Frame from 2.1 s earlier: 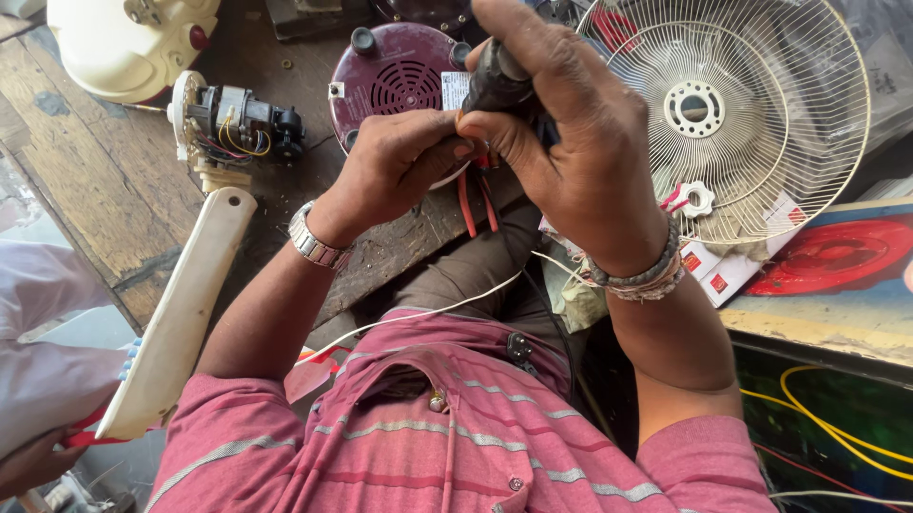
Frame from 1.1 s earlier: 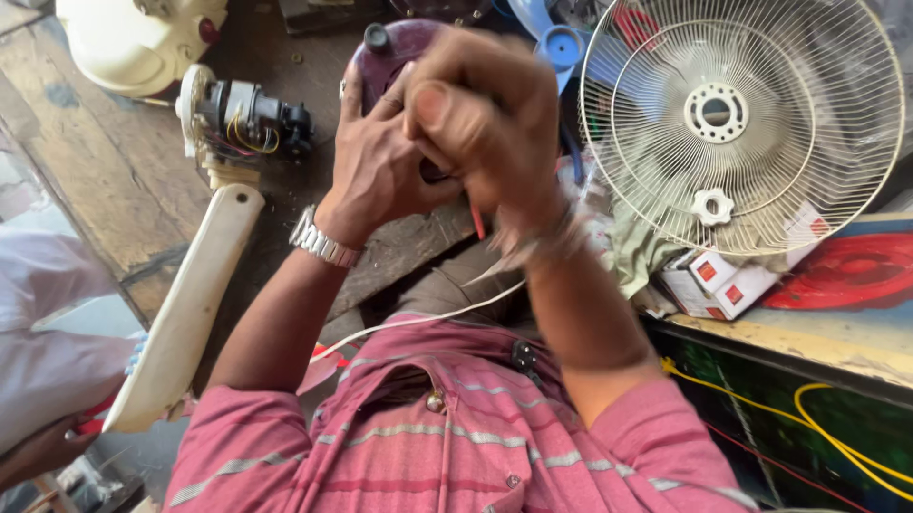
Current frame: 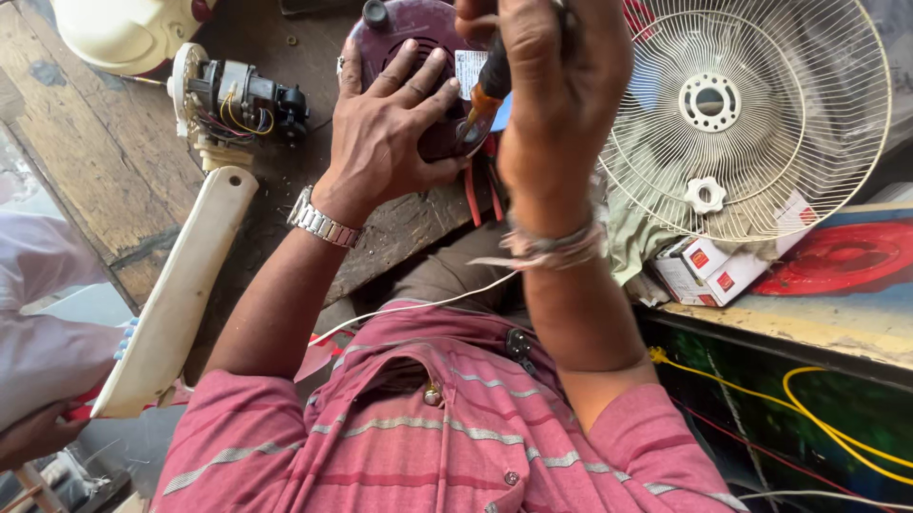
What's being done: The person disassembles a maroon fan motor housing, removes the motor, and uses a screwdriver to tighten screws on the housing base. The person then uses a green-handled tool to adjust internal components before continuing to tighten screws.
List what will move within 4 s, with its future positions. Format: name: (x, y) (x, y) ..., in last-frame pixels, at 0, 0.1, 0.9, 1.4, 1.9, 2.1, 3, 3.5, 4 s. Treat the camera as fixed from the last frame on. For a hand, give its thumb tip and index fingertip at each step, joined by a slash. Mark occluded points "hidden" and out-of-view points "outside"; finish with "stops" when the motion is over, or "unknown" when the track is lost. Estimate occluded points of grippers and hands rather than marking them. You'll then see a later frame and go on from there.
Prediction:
black-handled screwdriver with orange collar: (486, 91) (482, 102) (481, 103) (542, 75) (631, 206) (613, 195) (581, 135) stops
left hand: (460, 162)/(454, 85) (461, 164)/(453, 86) (461, 157)/(458, 78) (467, 157)/(464, 79) (465, 163)/(460, 84) (466, 164)/(462, 86) (466, 169)/(466, 91) (469, 180)/(467, 95) (475, 195)/(479, 127)
right hand: (511, 13)/(481, 13) (524, 20)/(496, 19) (506, 25)/(488, 30) (485, 130)/(472, 120) (636, 205)/(668, 185) (614, 210)/(634, 198) (519, 168)/(538, 140) (503, 161)/(519, 136) (516, 177)/(535, 151)

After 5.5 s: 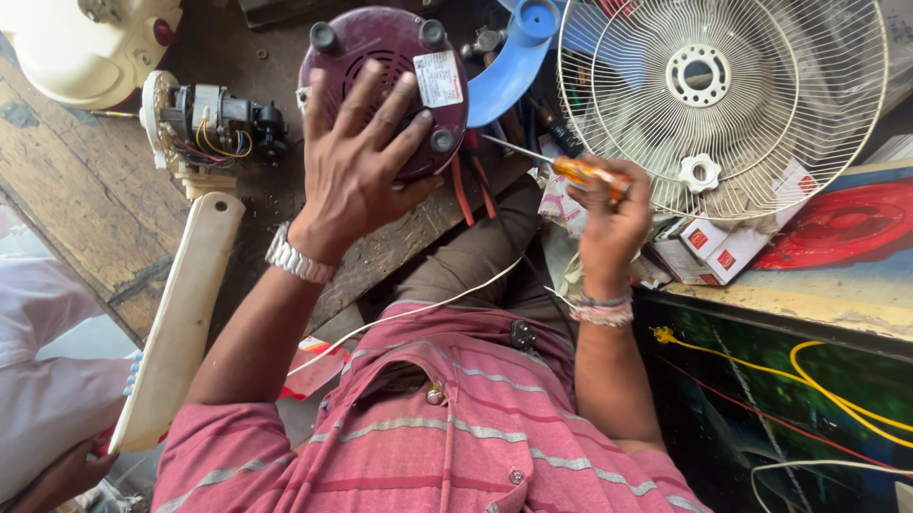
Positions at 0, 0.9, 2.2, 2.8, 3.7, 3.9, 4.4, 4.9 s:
long screwdriver with translucent orange handle: (556, 164) (448, 217) (407, 182) (479, 198) (436, 98) (430, 100) (411, 101) (430, 99)
left hand: (434, 181)/(425, 129) (421, 206)/(430, 195) (371, 160)/(387, 147) (376, 194)/(403, 175) (427, 158)/(430, 134) (425, 157)/(427, 134) (422, 177)/(424, 111) (423, 177)/(423, 128)
right hand: (595, 178)/(606, 162) (544, 229)/(547, 212) (523, 213)/(527, 199) (564, 202)/(603, 157) (438, 109)/(405, 6) (442, 104)/(399, 18) (422, 29)/(389, 33) (368, 29)/(372, 110)

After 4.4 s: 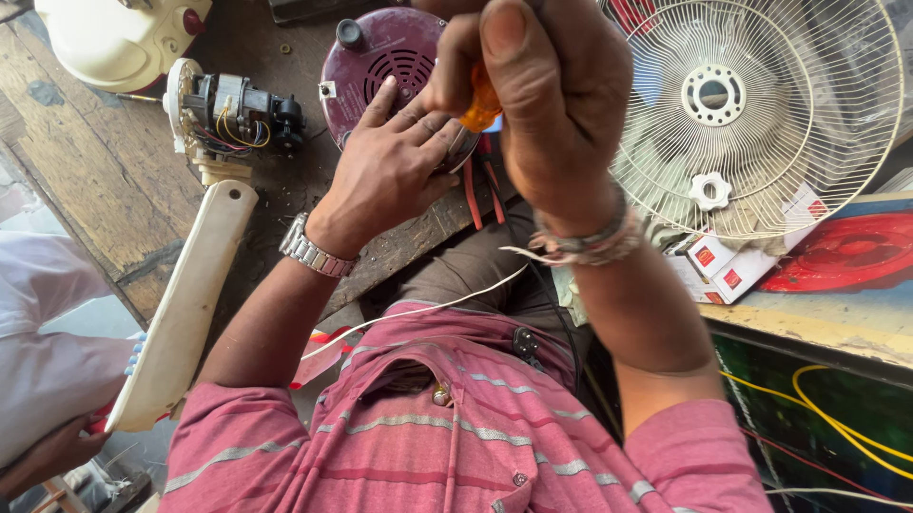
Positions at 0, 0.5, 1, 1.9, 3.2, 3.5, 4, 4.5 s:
long screwdriver with translucent orange handle: (481, 111) (494, 110) (506, 109) hidden (474, 118) (497, 118) (535, 118) (488, 142)
left hand: (452, 181)/(462, 117) (453, 182)/(459, 134) (446, 182)/(440, 134) (454, 182)/(442, 153) (458, 166)/(440, 152) (454, 170)/(443, 149) (456, 181)/(450, 124) (457, 182)/(452, 135)
right hand: (506, 45)/(464, 44) (462, 43)/(442, 117) outside/(547, 33) (483, 20)/(451, 72) (534, 40)/(484, 41) (485, 24)/(458, 39) (714, 2)/(634, 39) (611, 40)/(551, 65)

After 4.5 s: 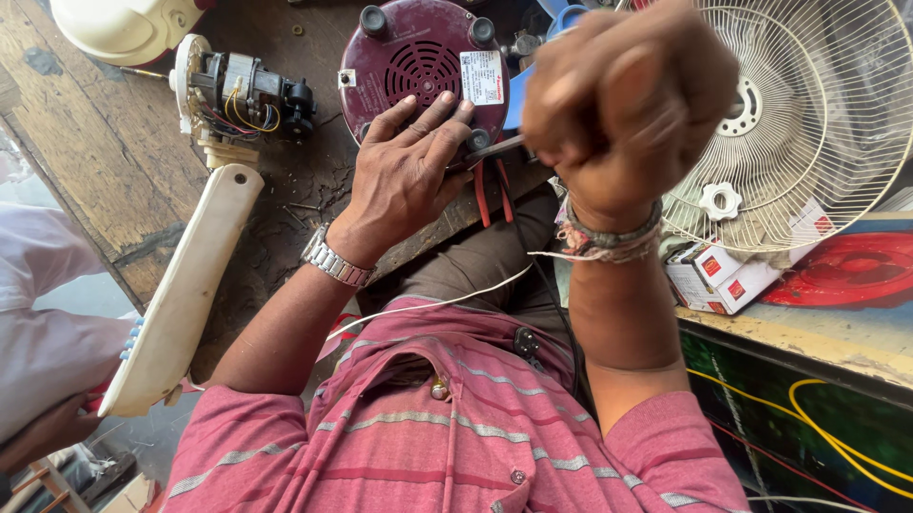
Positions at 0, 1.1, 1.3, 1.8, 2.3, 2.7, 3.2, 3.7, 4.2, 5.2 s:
long screwdriver with translucent orange handle: (519, 141) (501, 140) (501, 142) (503, 146) (592, 157) (579, 154) (520, 162) (499, 120) (509, 117) (526, 110)
left hand: (467, 177)/(465, 130) (467, 176)/(460, 149) (467, 175)/(463, 147) (469, 176)/(462, 146) (468, 183)/(471, 117) (468, 186)/(472, 117) (467, 182)/(472, 144) (466, 178)/(468, 144) (477, 181)/(476, 155) (473, 169)/(469, 135)
right hand: (662, 40)/(589, 63) (624, 30)/(519, 51) (590, 64)/(514, 107) (598, 41)/(514, 79) (857, 88)/(725, 107) (799, 106)/(689, 114) (664, 171)/(590, 207) (507, 92)/(464, 118) (513, 26)/(472, 101) (598, 65)/(529, 50)

